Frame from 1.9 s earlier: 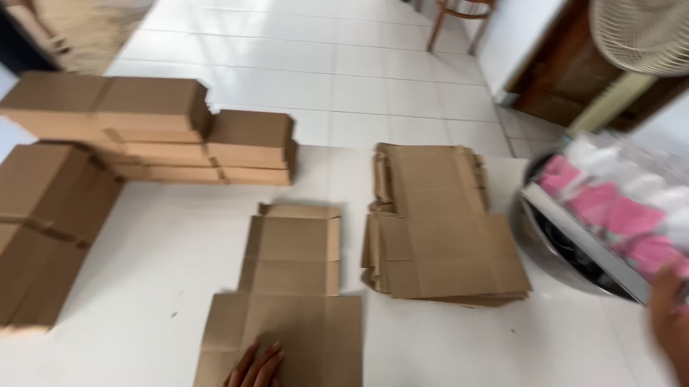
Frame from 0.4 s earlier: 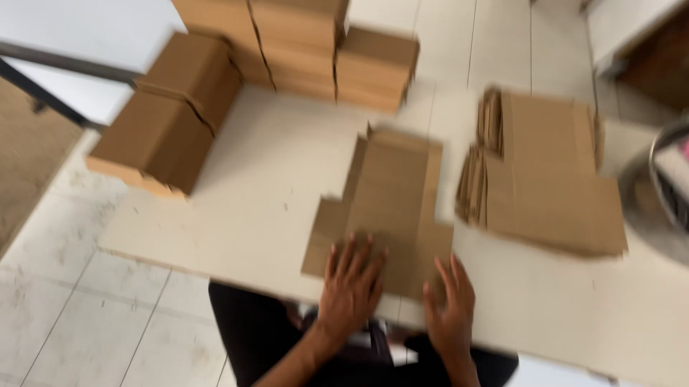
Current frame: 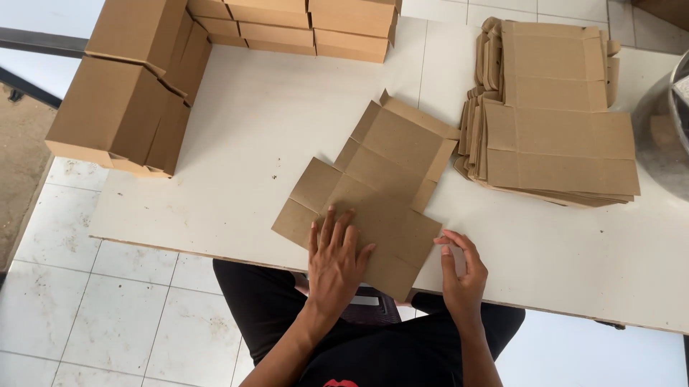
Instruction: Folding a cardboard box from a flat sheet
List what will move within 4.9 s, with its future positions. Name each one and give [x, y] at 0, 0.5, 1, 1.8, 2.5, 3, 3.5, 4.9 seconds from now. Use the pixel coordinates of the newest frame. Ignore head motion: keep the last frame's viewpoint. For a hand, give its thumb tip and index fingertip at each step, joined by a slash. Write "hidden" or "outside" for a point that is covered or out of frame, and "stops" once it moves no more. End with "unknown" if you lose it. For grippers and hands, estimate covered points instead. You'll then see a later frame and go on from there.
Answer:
flat brown cardboard box blank: [371, 196] [338, 214] [352, 202] [348, 191] [349, 193] [343, 193] [343, 191] [349, 191]
left hand: [372, 244]/[358, 238] [302, 250]/[322, 236] [343, 235]/[354, 212] [366, 229]/[350, 196] [365, 232]/[351, 198] [366, 228]/[349, 195] [365, 228]/[349, 195] [359, 226]/[346, 189]
right hand: [446, 247]/[443, 234] [447, 243]/[454, 224] [450, 243]/[466, 216] [439, 219]/[451, 195] [434, 194]/[441, 158] [427, 248]/[413, 201] [401, 194]/[421, 166] [421, 205]/[434, 176]

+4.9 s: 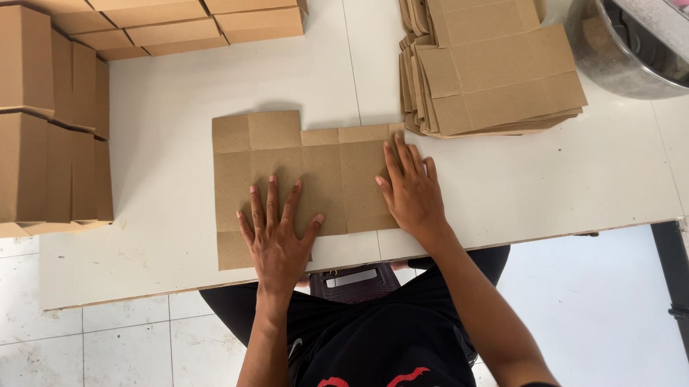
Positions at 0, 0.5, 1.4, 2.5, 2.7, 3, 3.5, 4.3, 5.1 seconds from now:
left hand: [323, 218]/[299, 184] [321, 217]/[296, 185] [321, 216]/[295, 185] [318, 220]/[293, 188] [317, 220]/[292, 187] [316, 219]/[291, 187] [316, 220]/[291, 188] [318, 220]/[289, 187] [287, 216]/[277, 188]
right hand: [379, 178]/[384, 145] [383, 172]/[386, 146] [404, 231]/[403, 201] [348, 153]/[339, 130] [332, 177]/[328, 151] [340, 176]/[344, 144] [359, 149]/[349, 126] [303, 183]/[291, 151] [308, 155]/[290, 132]

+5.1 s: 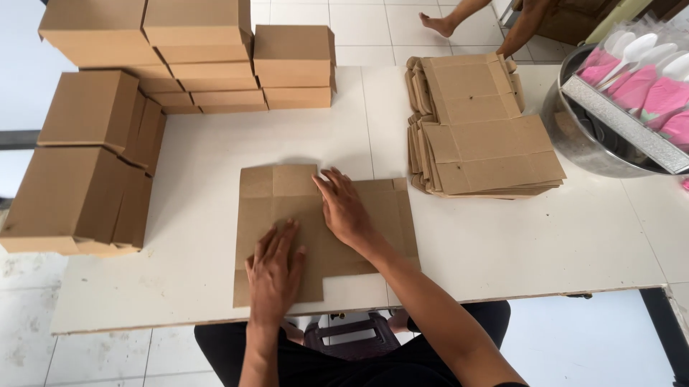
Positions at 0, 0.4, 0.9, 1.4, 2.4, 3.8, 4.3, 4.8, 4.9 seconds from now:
flat brown cardboard box blank: [321, 231] [318, 227] [316, 230] [314, 226] [313, 234] [307, 224] [311, 229] [316, 229] [317, 228]
left hand: [306, 248]/[300, 223] [288, 248]/[292, 226] [265, 254]/[263, 224] [263, 253]/[261, 221] [264, 248]/[254, 225] [256, 251]/[241, 241] [219, 315]/[218, 291] [231, 315]/[224, 291] [231, 310]/[222, 289]
right hand: [327, 198]/[314, 176] [306, 189]/[289, 156] [271, 231]/[258, 200] [315, 243]/[317, 224] [263, 213]/[248, 206] [254, 230]/[243, 205] [257, 222]/[252, 193] stops

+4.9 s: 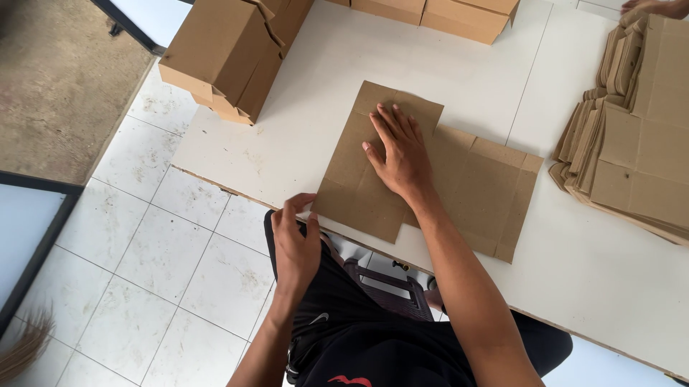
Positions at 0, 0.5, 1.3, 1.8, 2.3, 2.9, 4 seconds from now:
flat brown cardboard box blank: [422, 177] [429, 175] [430, 178] [425, 178] [431, 178] [424, 177] [439, 177]
left hand: [314, 219]/[313, 196] [315, 198]/[312, 182] [377, 217]/[381, 179] [347, 202]/[334, 167] [351, 194]/[347, 192] [371, 247]/[374, 207] [381, 241]/[400, 217]
right hand: [366, 147]/[373, 117] [351, 162]/[372, 117] [385, 144]/[380, 117] [385, 142]/[379, 118] [391, 140]/[383, 124] [387, 141]/[380, 125] [422, 179]/[415, 158]

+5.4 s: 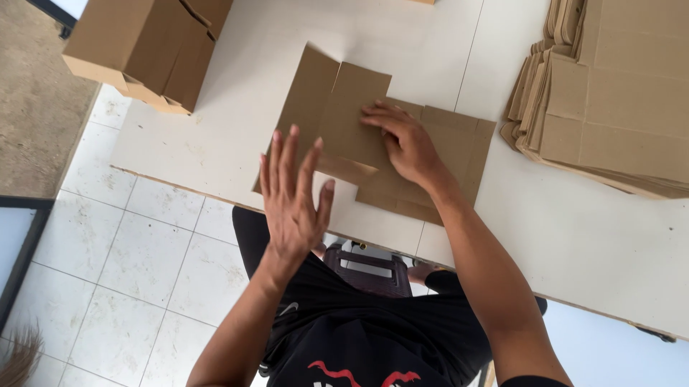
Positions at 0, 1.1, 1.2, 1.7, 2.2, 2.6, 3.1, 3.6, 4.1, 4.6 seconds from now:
flat brown cardboard box blank: [371, 140] [375, 149] [377, 150] [377, 146] [378, 149] [382, 149] [380, 149] [370, 146] stops
left hand: [333, 179]/[320, 138] [377, 196]/[379, 180] [378, 191]/[378, 177] [396, 212]/[392, 178] [429, 225]/[438, 189] [429, 198]/[431, 176] [414, 225]/[396, 193] [409, 225]/[408, 191] [403, 224]/[399, 183] [407, 230]/[402, 205]
right hand: [385, 131]/[360, 120] [391, 125]/[372, 117] [400, 121]/[382, 112] [410, 117]/[395, 105] [431, 101]/[418, 85] [433, 99]/[420, 83] [433, 101]/[417, 90] [428, 149]/[417, 129] [434, 233]/[446, 200] [463, 227]/[466, 217]

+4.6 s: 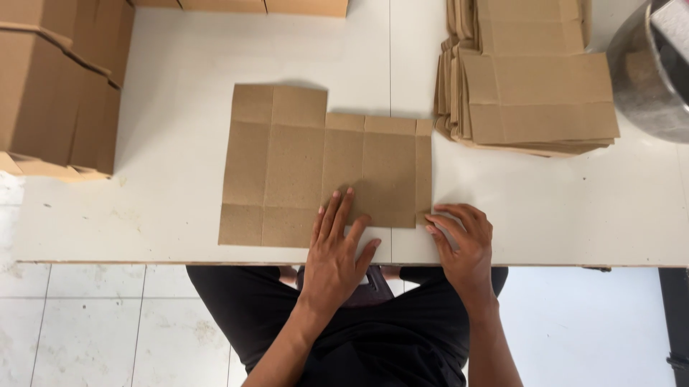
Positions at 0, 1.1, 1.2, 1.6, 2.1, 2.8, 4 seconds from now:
flat brown cardboard box blank: [323, 170] [323, 172] [323, 175] [324, 171] [324, 175] [321, 171] [346, 186]
left hand: [379, 241]/[368, 219] [377, 245]/[365, 209] [377, 244]/[365, 210] [379, 246]/[367, 211] [377, 249]/[368, 213] [316, 207]/[311, 179] [288, 211]/[270, 184]
right hand: [428, 225]/[428, 214] [415, 253]/[417, 222] [437, 245]/[439, 224] [430, 223]/[431, 210] [407, 208]/[409, 188] [439, 248]/[437, 216] [410, 204]/[439, 182]

